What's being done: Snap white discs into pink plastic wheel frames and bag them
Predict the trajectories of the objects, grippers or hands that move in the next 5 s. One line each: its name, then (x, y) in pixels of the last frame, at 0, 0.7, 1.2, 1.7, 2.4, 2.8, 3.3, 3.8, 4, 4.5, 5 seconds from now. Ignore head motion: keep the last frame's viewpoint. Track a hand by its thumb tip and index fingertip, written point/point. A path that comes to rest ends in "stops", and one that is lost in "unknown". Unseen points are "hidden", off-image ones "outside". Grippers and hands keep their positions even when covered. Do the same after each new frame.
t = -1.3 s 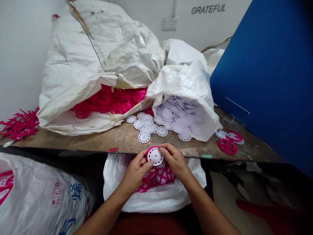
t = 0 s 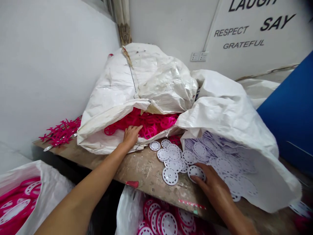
white perforated disc: (196, 174) (187, 201) (186, 209) hidden hidden hidden hidden hidden hidden hidden hidden
pink plastic wheel frame: hidden (181, 196) (183, 204) hidden hidden hidden hidden hidden hidden hidden hidden
white perforated disc: hidden hidden hidden (209, 180) (203, 178) (207, 198) (193, 190) (193, 215) (194, 214) hidden hidden
pink plastic wheel frame: hidden hidden hidden hidden hidden hidden (182, 196) (190, 207) (191, 209) hidden hidden
left hand: (138, 134)/(142, 126) (186, 199)/(185, 188) (187, 217)/(183, 195) (159, 186)/(162, 176) (148, 145)/(150, 141) (152, 134)/(153, 131) (183, 195)/(178, 184) (192, 212)/(190, 195) (196, 227)/(189, 200) (152, 165)/(154, 155) (142, 140)/(145, 137)
right hand: (195, 173)/(195, 164) (198, 202)/(192, 189) (194, 209)/(188, 197) (210, 183)/(208, 172) (209, 181)/(204, 171) (215, 202)/(209, 189) (201, 200)/(198, 183) (203, 206)/(194, 197) (201, 219)/(195, 202) (208, 180)/(206, 169) (218, 183)/(214, 176)

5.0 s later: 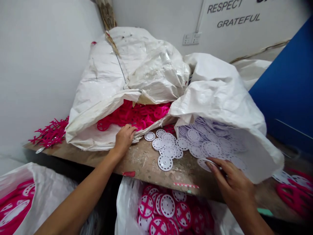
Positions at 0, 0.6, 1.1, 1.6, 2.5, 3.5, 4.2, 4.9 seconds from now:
white perforated disc: (206, 164) (200, 178) (179, 184) (182, 194) hidden hidden hidden hidden
pink plastic wheel frame: hidden hidden (174, 178) (181, 188) hidden hidden hidden hidden
white perforated disc: (165, 163) (165, 163) (165, 163) (165, 163) (162, 162) (166, 185) (177, 198) hidden
pink plastic wheel frame: hidden hidden hidden hidden hidden (161, 186) (176, 193) hidden
left hand: (135, 132)/(138, 129) (138, 130)/(138, 130) (177, 182)/(178, 173) (184, 200)/(180, 183) (141, 127)/(145, 121) (159, 186)/(158, 178) (175, 207)/(171, 188) (130, 124)/(133, 119)
right hand: (209, 164)/(206, 158) (207, 183)/(205, 173) (189, 185)/(181, 173) (190, 200)/(185, 184) (163, 170)/(163, 158) (176, 187)/(171, 175) (181, 204)/(177, 189) (206, 169)/(206, 158)

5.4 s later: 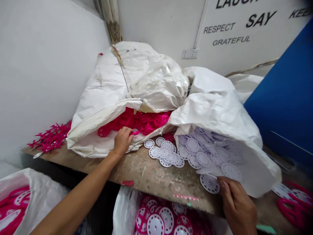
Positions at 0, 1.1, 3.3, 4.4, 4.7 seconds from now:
white perforated disc: (208, 172) (180, 215) hidden hidden hidden
pink plastic wheel frame: (134, 133) (178, 205) hidden hidden hidden
white perforated disc: (210, 183) (210, 183) (210, 183) (191, 205) (186, 201)
left hand: (133, 135)/(134, 133) (175, 206)/(179, 194) (146, 136)/(146, 134) (178, 231)/(184, 215) (178, 212)/(169, 187)
right hand: (221, 183)/(216, 179) (188, 206)/(180, 198) unknown

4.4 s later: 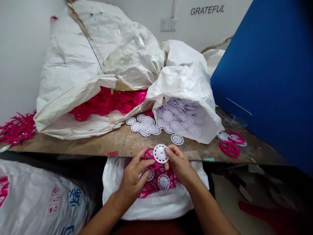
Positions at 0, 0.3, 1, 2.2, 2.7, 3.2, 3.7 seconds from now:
white perforated disc: (161, 153) (158, 152) (149, 162) hidden hidden hidden hidden
white perforated disc: (177, 139) (177, 139) (177, 139) (174, 138) (176, 134) (178, 135) (154, 143)
pink plastic wheel frame: hidden hidden hidden hidden (126, 110) (112, 112) (147, 147)
left hand: (150, 169)/(154, 159) (150, 158)/(146, 147) (146, 158)/(149, 152) (124, 136)/(127, 131) (124, 113)/(124, 106) (111, 119)/(114, 117) (143, 144)/(143, 143)
right hand: (166, 149)/(167, 154) (162, 151)/(163, 151) (154, 158)/(149, 152) (173, 141)/(175, 134) (176, 141)/(176, 135) (180, 140)/(179, 136) (160, 145)/(158, 138)

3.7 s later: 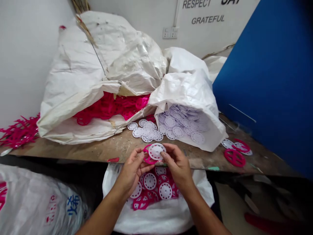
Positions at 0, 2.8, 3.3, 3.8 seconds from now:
left hand: (146, 152)/(145, 151) (133, 111)/(135, 107) (109, 127)/(110, 122) (122, 127)/(121, 115)

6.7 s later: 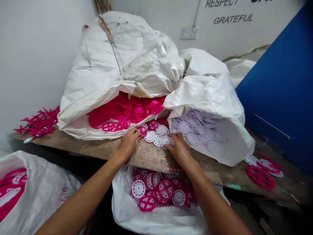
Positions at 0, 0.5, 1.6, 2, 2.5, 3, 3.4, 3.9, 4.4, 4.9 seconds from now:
white perforated disc: (167, 142) (175, 162) (172, 179) hidden hidden hidden hidden hidden hidden hidden
pink plastic wheel frame: (142, 132) (162, 161) (165, 170) hidden hidden hidden hidden hidden hidden hidden
white perforated disc: hidden hidden hidden (192, 140) (194, 149) (167, 165) (171, 168) (163, 170) (163, 170) hidden
pink plastic wheel frame: hidden hidden hidden hidden (123, 126) (165, 160) (169, 166) (162, 169) (162, 169) hidden
white perforated disc: hidden hidden hidden hidden hidden (186, 150) (186, 150) (186, 150) (185, 143) (174, 161)
pink plastic wheel frame: hidden hidden hidden hidden hidden hidden hidden hidden (110, 126) (163, 164)
left hand: (141, 136)/(142, 136) (166, 170)/(166, 160) (170, 182)/(169, 171) (123, 127)/(124, 122) (124, 127)/(126, 123) (166, 163)/(168, 156) (172, 175)/(170, 161) (152, 166)/(153, 152) (116, 127)/(117, 122) (164, 163)/(163, 155)
right hand: (167, 144)/(168, 136) (177, 155)/(178, 159) (177, 180)/(174, 171) (190, 142)/(192, 133) (193, 152)/(195, 143) (178, 167)/(173, 157) (182, 168)/(176, 162) (182, 163)/(179, 155) (188, 152)/(187, 146) (180, 165)/(178, 155)

